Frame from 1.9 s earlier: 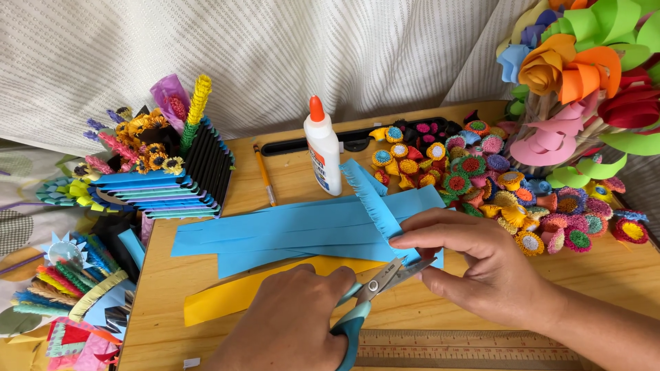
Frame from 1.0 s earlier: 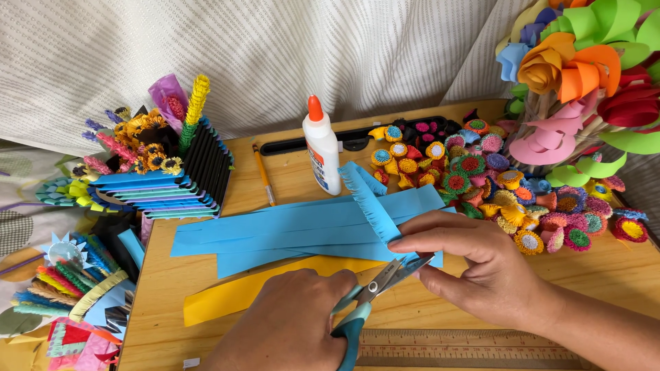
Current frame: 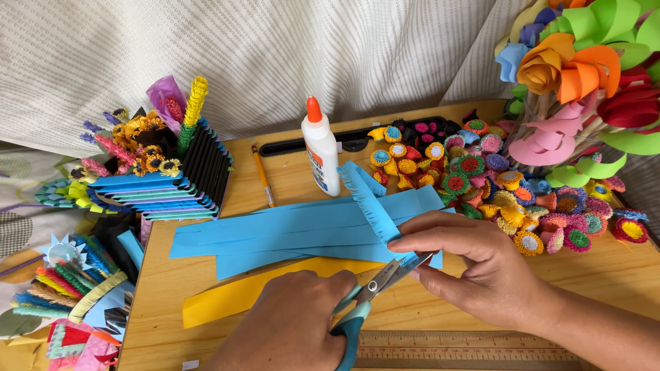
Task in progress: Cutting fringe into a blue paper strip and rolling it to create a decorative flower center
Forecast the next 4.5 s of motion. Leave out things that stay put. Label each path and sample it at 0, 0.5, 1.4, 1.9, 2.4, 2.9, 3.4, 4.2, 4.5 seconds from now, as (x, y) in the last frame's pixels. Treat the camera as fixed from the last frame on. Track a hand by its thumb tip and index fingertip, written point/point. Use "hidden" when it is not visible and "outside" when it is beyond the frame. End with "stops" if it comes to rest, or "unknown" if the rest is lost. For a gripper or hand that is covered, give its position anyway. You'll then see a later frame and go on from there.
left hand: (339, 337)/(340, 312) (337, 332)/(340, 310) (321, 335)/(327, 298) (330, 336)/(334, 299) (336, 332)/(338, 298) (335, 337)/(342, 299) (338, 336)/(342, 299) stops
right hand: (411, 268)/(392, 247) (411, 267)/(393, 246) (420, 259)/(398, 242) (419, 265)/(402, 256) (417, 266)/(398, 245) (419, 265)/(399, 243) (418, 267)/(398, 243) (408, 267)/(394, 248) (409, 267)/(395, 249)

